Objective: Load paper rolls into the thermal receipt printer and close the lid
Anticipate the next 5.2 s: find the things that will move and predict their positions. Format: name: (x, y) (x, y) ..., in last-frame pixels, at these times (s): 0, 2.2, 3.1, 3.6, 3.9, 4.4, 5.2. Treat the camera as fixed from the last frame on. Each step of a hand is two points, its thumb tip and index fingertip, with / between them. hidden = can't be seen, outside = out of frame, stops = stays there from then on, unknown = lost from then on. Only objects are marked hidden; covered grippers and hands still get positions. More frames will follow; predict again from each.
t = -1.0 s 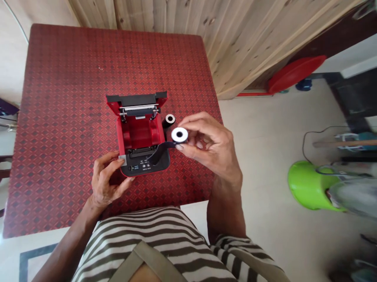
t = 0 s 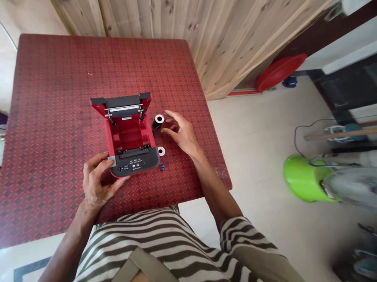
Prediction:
black paper roll with white ends: (158, 121) (128, 140) hidden hidden hidden hidden (131, 140)
left hand: (128, 173)/(111, 160) (102, 118)/(89, 76) (134, 181)/(132, 147) (124, 177)/(112, 160) (125, 176)/(112, 161) (126, 173)/(113, 162) (127, 173)/(113, 161)
right hand: (162, 131)/(162, 115) (132, 155)/(133, 159) (137, 167)/(132, 155) (163, 129)/(161, 125) (162, 131)/(159, 129) (161, 132)/(158, 130) (156, 130)/(151, 130)

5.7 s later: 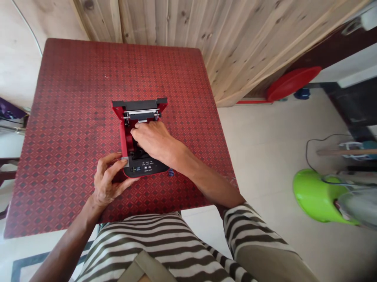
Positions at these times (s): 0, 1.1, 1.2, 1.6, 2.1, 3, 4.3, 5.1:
dark blue paper roll with white ends: (171, 156) (171, 156) (171, 156) (171, 156) (172, 157) (139, 143) (140, 144) hidden
black paper roll with white ends: (138, 141) (168, 128) stops
left hand: (137, 174)/(126, 161) (137, 174)/(125, 159) (137, 174)/(125, 158) (138, 175)/(125, 159) (137, 174)/(126, 160) (138, 176)/(125, 160) (127, 154)/(100, 110) (146, 181)/(143, 148)
right hand: (137, 135)/(136, 140) (161, 129)/(167, 127) (161, 132)/(168, 127) (174, 161)/(168, 151) (173, 161)/(170, 153) (143, 136)/(140, 143) (144, 150)/(142, 153) (148, 161)/(144, 161)

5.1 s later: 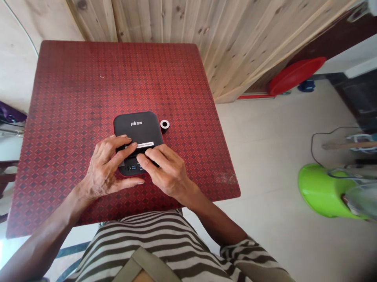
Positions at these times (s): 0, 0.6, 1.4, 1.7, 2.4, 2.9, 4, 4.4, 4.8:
left hand: (142, 179)/(137, 146) (139, 184)/(134, 138) (142, 180)/(137, 147) (140, 174)/(137, 149) (134, 172)/(122, 161) (133, 171)/(121, 159) stops
right hand: (143, 159)/(139, 159) (143, 154)/(142, 156) (148, 160)/(143, 163) (147, 164)/(145, 158) (168, 157)/(159, 152) (168, 157)/(159, 151) (173, 149)/(168, 148) (155, 138)/(145, 137) (135, 130)/(130, 130)

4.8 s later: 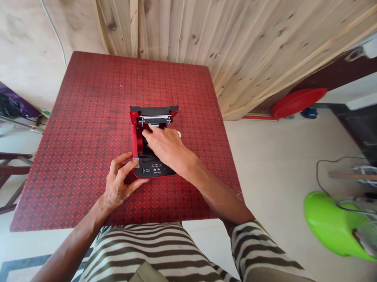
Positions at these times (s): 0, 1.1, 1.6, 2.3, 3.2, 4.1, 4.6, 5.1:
dark blue paper roll with white ends: (147, 141) (199, 147) (181, 162) stops
black paper roll with white ends: (179, 135) (179, 135) (179, 135) (176, 135) (149, 145) (154, 146) hidden hidden
left hand: (145, 177)/(137, 161) (145, 176)/(136, 159) (145, 176)/(136, 159) (146, 177)/(136, 159) (147, 179)/(137, 160) (143, 151)/(130, 113) (153, 171)/(159, 140) (154, 185)/(156, 155)
right hand: (150, 136)/(144, 136) (190, 151)/(198, 142) (175, 165)/(177, 159) (173, 139)/(171, 132) (154, 140)/(149, 144) (157, 165)/(152, 161) (159, 167)/(156, 171) (159, 173)/(157, 166)

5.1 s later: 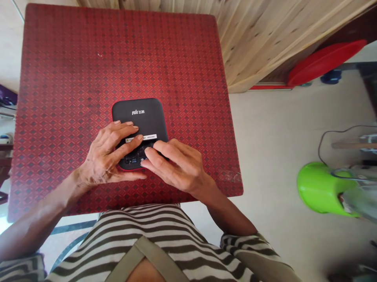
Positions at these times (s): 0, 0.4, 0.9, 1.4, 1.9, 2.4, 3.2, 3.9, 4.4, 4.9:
black and red receipt printer with hinged lid: (140, 133) (140, 133) (141, 133) (141, 133) (140, 130) (139, 126) (136, 125) (135, 124) (135, 124) (140, 127)
dark blue paper roll with white ends: (175, 147) (175, 147) (175, 147) (175, 147) (175, 147) (175, 147) (175, 147) (175, 147) (192, 142) (136, 131)
black paper roll with white ends: hidden hidden hidden hidden (139, 132) (134, 130) (184, 102) (175, 111) stops
left hand: (143, 175)/(142, 143) (141, 171)/(121, 144) (134, 167)/(120, 155) stops
right hand: (145, 165)/(143, 156) (174, 130)/(169, 133) (170, 131)/(166, 134) (172, 129)/(168, 133) (174, 127)/(170, 129) (136, 125)/(135, 129) (174, 103)/(185, 103) (178, 149)/(178, 138) (186, 152)/(178, 128) (137, 125)/(132, 129)

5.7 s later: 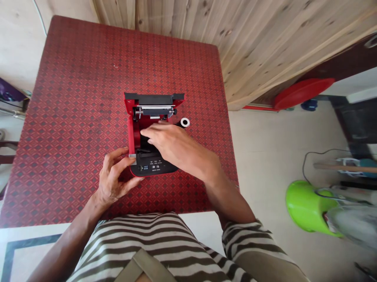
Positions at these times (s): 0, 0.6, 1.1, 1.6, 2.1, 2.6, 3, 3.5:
left hand: (142, 174)/(132, 158) (141, 175)/(132, 156) (140, 122)/(136, 73) (149, 182)/(153, 144) (150, 181)/(147, 147) (144, 173)/(133, 157) (142, 174)/(133, 158) (142, 175)/(131, 159)
right hand: (147, 139)/(141, 140) (151, 145)/(145, 150) (151, 167)/(146, 162) (153, 172)/(147, 164) (190, 157)/(184, 150) (178, 165)/(169, 160) (176, 167)/(168, 160) (182, 157)/(176, 153)

